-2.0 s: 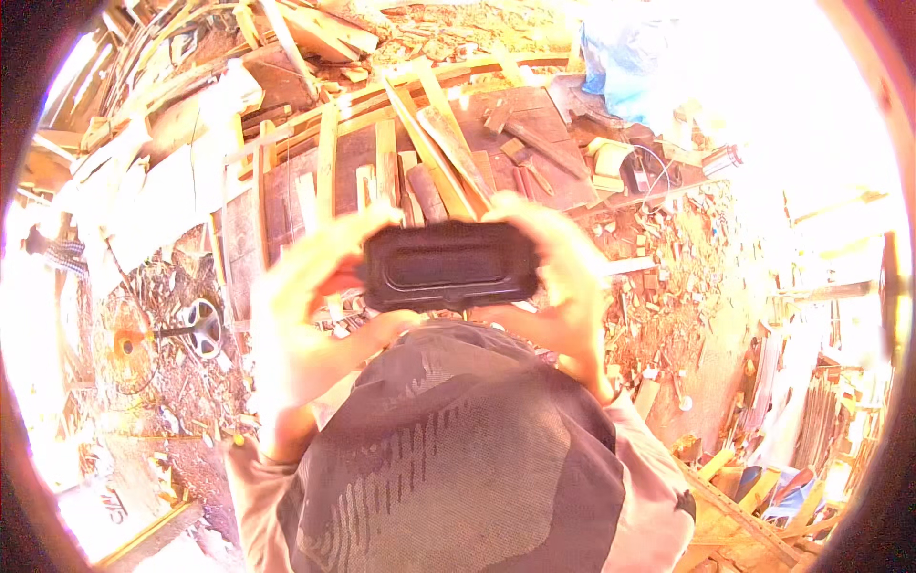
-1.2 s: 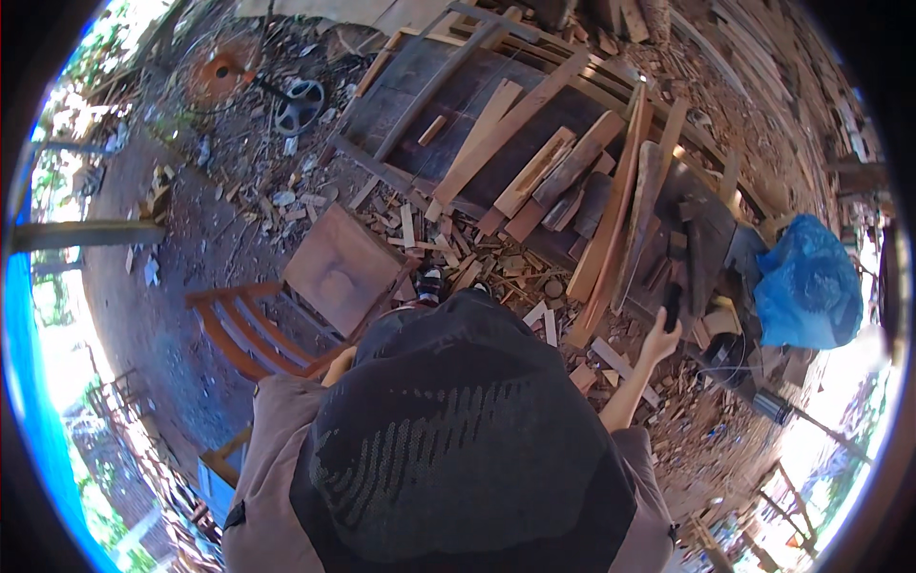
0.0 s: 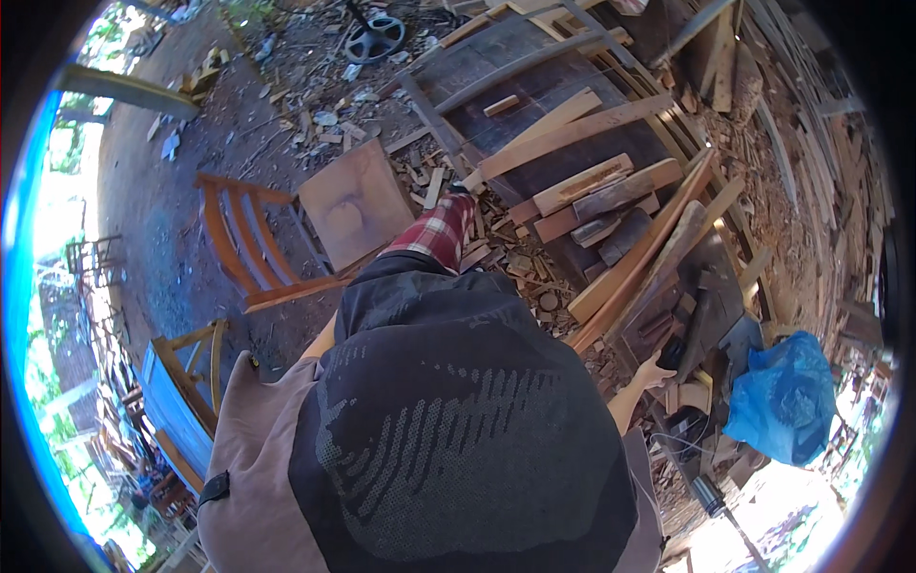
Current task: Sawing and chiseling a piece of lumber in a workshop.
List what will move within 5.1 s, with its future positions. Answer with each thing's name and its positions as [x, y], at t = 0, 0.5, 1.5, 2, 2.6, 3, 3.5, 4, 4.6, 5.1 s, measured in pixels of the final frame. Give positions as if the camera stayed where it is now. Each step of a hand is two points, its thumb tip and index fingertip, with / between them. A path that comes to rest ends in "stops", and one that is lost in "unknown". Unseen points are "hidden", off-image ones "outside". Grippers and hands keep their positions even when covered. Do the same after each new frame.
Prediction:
black phone in a rugged case: [670, 355] [685, 339] hidden hidden hidden hidden hidden hidden hidden hidden
wooden frame saw: [515, 66] [515, 66] [519, 64] [522, 71] [525, 51] outside [486, 19] [471, 13] [467, 10] [442, 34]
metal file with a wooden handle: [521, 97] [521, 97] [521, 97] [521, 97] [521, 97] [521, 97] [521, 97] [526, 100] [515, 99] [452, 80]
left hand: [397, 328]/[389, 327] [387, 211]/[376, 209] [439, 80]/[433, 69] [440, 79]/[434, 75] [440, 45]/[438, 44] outside [371, 50]/[358, 51] [372, 57]/[363, 54] [361, 40]/[355, 33] [359, 36]/[345, 35]
right hand: [661, 353]/[675, 372] [635, 295]/[643, 294] [437, 138]/[440, 152] [453, 116]/[468, 136] [468, 91]/[476, 107] [450, 48]/[451, 56] [432, 60]/[434, 67] [504, 106]/[517, 122] [502, 115]/[508, 129] [462, 96]/[453, 91]

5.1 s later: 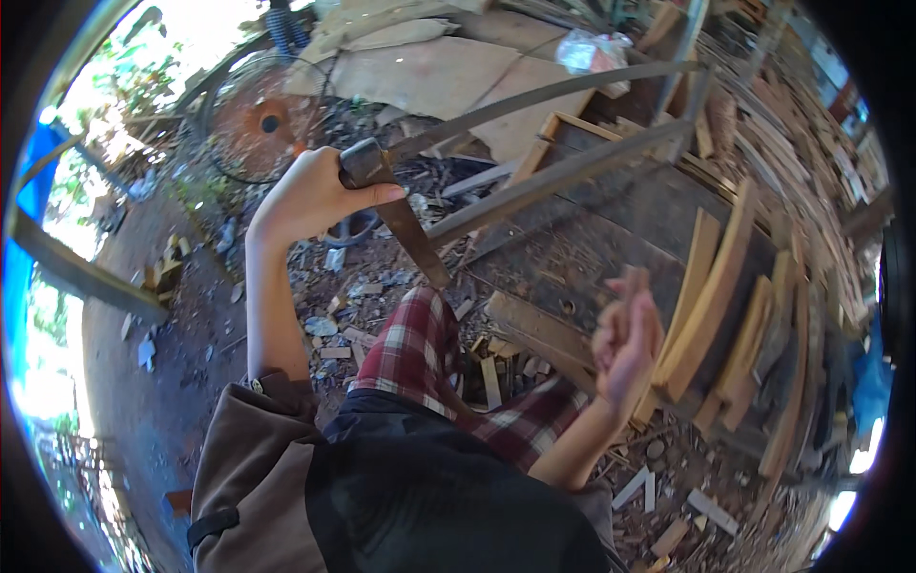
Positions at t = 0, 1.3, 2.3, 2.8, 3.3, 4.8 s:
wooden frame saw: [558, 176] [524, 186] [508, 191] [510, 187] [523, 189] [542, 204]
metal file with a wooden handle: [634, 272] [484, 231] [469, 245] [462, 230] [445, 204] [585, 208]
left hand: [402, 199]/[364, 200] [413, 221]/[359, 212] [404, 210]/[369, 200] [408, 211]/[360, 202] [401, 213]/[354, 206] [345, 191]/[331, 171]
right hand: [648, 297]/[615, 287] [511, 303]/[538, 251] [500, 318]/[513, 267] [496, 304]/[509, 249] [478, 289]/[488, 227] [592, 267]/[621, 229]

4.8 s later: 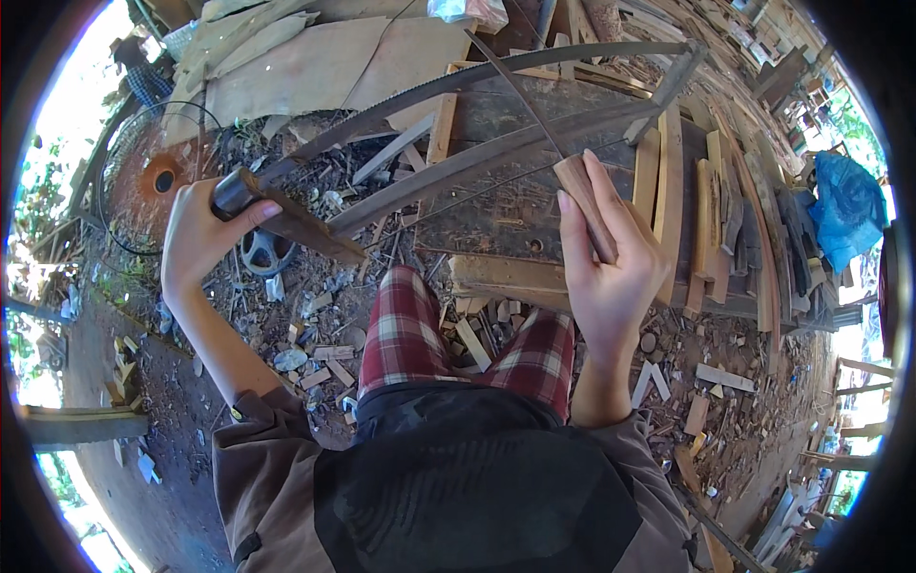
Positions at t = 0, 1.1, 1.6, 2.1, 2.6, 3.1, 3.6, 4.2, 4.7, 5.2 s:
wooden frame saw: [487, 153] [504, 139] [489, 149] [485, 153] [483, 155] [487, 162] [501, 160] [513, 151] [504, 153] [466, 169]
metal file with a wooden handle: [554, 145] [538, 135] [562, 167] [551, 140] [543, 134] [562, 157] [583, 167] [575, 152] [560, 140] [576, 170]
left hand: [277, 213]/[252, 198] [292, 188]/[235, 187] [295, 188]/[237, 180] [294, 186]/[235, 173] [295, 195]/[233, 173] [296, 202]/[241, 203] [300, 200]/[242, 198] [302, 195]/[239, 206] [299, 199]/[243, 202] [299, 198]/[240, 188]
right hand: [573, 200]/[593, 155] [558, 208]/[578, 153] [571, 230]/[596, 175] [565, 210]/[590, 160] [564, 203]/[587, 155] [577, 216]/[597, 166] [602, 232]/[622, 185] [590, 217]/[611, 172] [579, 216]/[599, 165] [587, 234]/[610, 187]

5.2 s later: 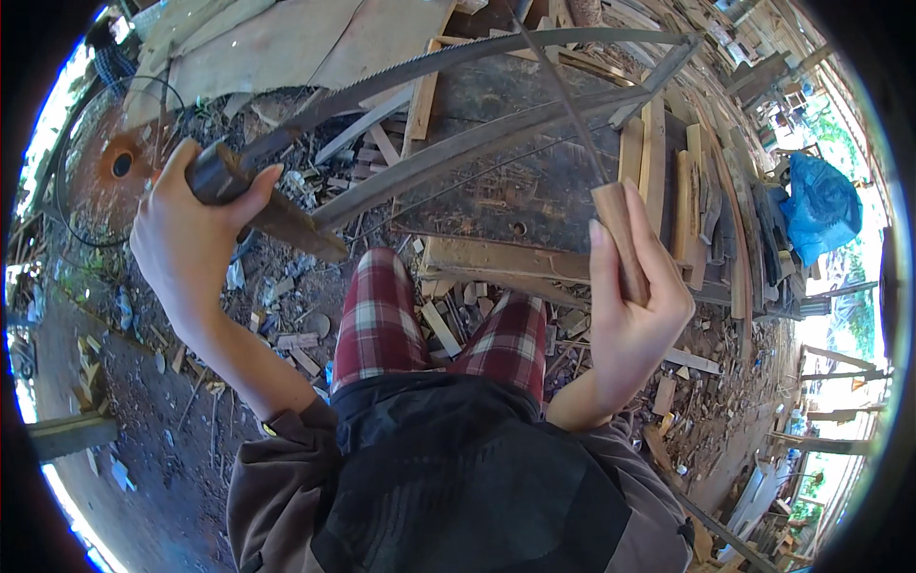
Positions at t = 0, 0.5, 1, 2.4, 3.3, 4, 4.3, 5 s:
wooden frame saw: [465, 146] [488, 152] [503, 137] [495, 137] [487, 139] [491, 138] [482, 135] [478, 143]
metal file with a wooden handle: [594, 156] [598, 159] [580, 111] [584, 131] [602, 122] [586, 112] [586, 128] [589, 127]
left hand: [275, 174]/[207, 163] [286, 181]/[205, 154] [281, 177]/[203, 152] [281, 174]/[204, 150] [284, 170]/[202, 144] [285, 168]/[204, 139] [281, 169]/[204, 139] [284, 174]/[202, 147]
right hand: [602, 222]/[629, 176] [611, 231]/[639, 187] [593, 185]/[619, 141] [593, 192]/[616, 154] [612, 183]/[639, 147] [599, 183]/[627, 140] [598, 199]/[626, 153] [602, 195]/[631, 153]

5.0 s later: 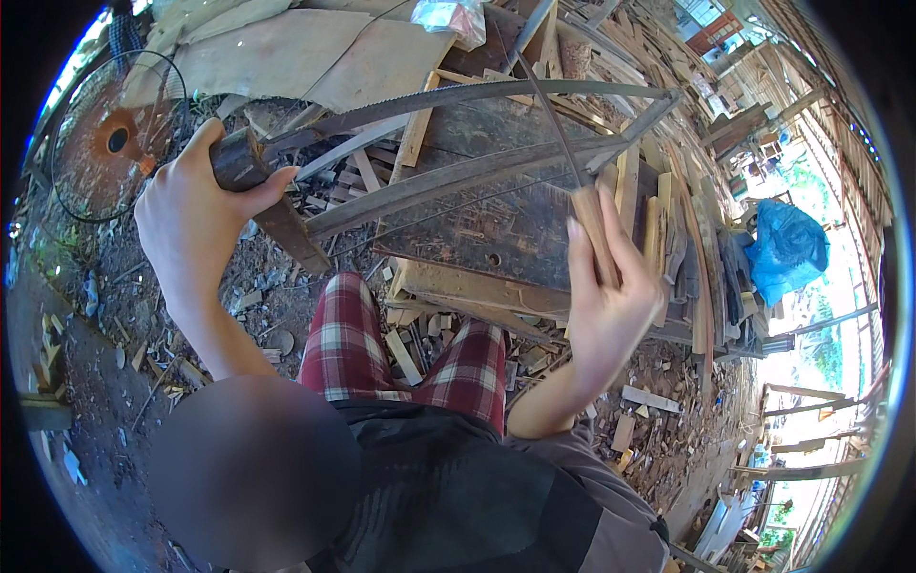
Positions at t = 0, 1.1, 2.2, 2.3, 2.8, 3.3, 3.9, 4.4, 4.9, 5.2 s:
metal file with a wooden handle: [574, 166] [568, 146] [584, 187] [575, 157] [565, 133] [569, 158] [575, 175] [586, 168] stops
right hand: [580, 227]/[609, 191] [576, 212]/[604, 174] [581, 240]/[612, 198] [579, 229]/[610, 188] [572, 203]/[600, 168] [571, 223]/[598, 190] [576, 236]/[603, 202] [589, 223]/[615, 191] [584, 226]/[610, 194] [581, 226]/[609, 194]

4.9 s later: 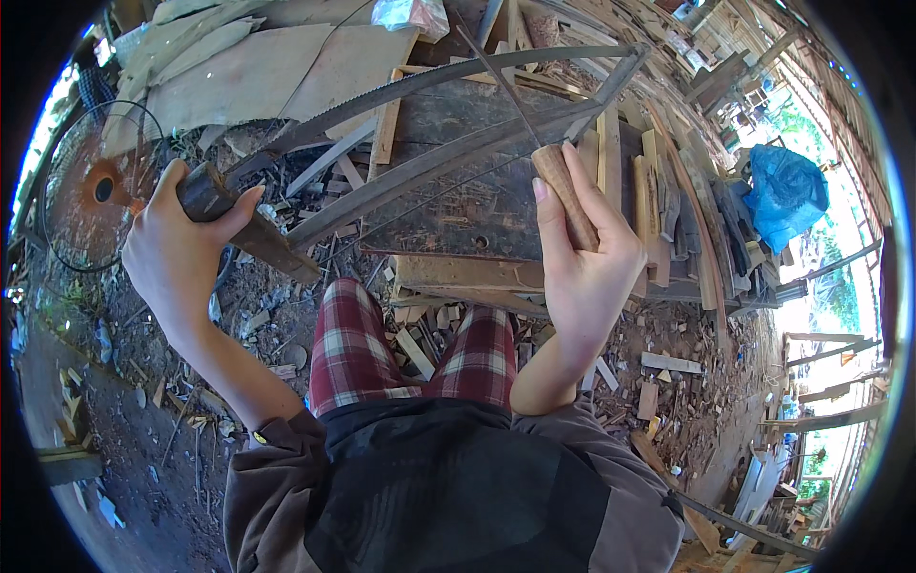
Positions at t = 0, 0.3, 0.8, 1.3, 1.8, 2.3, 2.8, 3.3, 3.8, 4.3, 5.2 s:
wooden frame saw: [447, 152] [445, 152] [444, 153] [443, 154] [444, 155] [444, 156] [438, 153] [437, 158] [426, 158] [442, 161] [438, 169]
metal file with a wooden handle: [532, 132] [534, 131] [531, 131] [524, 128] [518, 117] [501, 79] [596, 141] [509, 98] [547, 175] [529, 118] [535, 127]
left hand: [250, 194]/[181, 171] [252, 196]/[183, 173] [251, 196]/[179, 173] [253, 196]/[181, 173] [256, 193]/[183, 170] [258, 198]/[186, 176] [255, 190]/[183, 167] [255, 202]/[182, 177] [253, 191]/[182, 168] [254, 217]/[184, 191] [261, 241]/[191, 225]
right hand: [546, 189]/[569, 151] [544, 190]/[567, 152] [542, 188]/[565, 152] [536, 184]/[559, 147] [534, 176]/[557, 140] [514, 133]/[536, 99] [597, 191]/[624, 152] [521, 148]/[543, 112] [560, 231]/[583, 190] [540, 170]/[564, 131] [541, 183]/[570, 142]

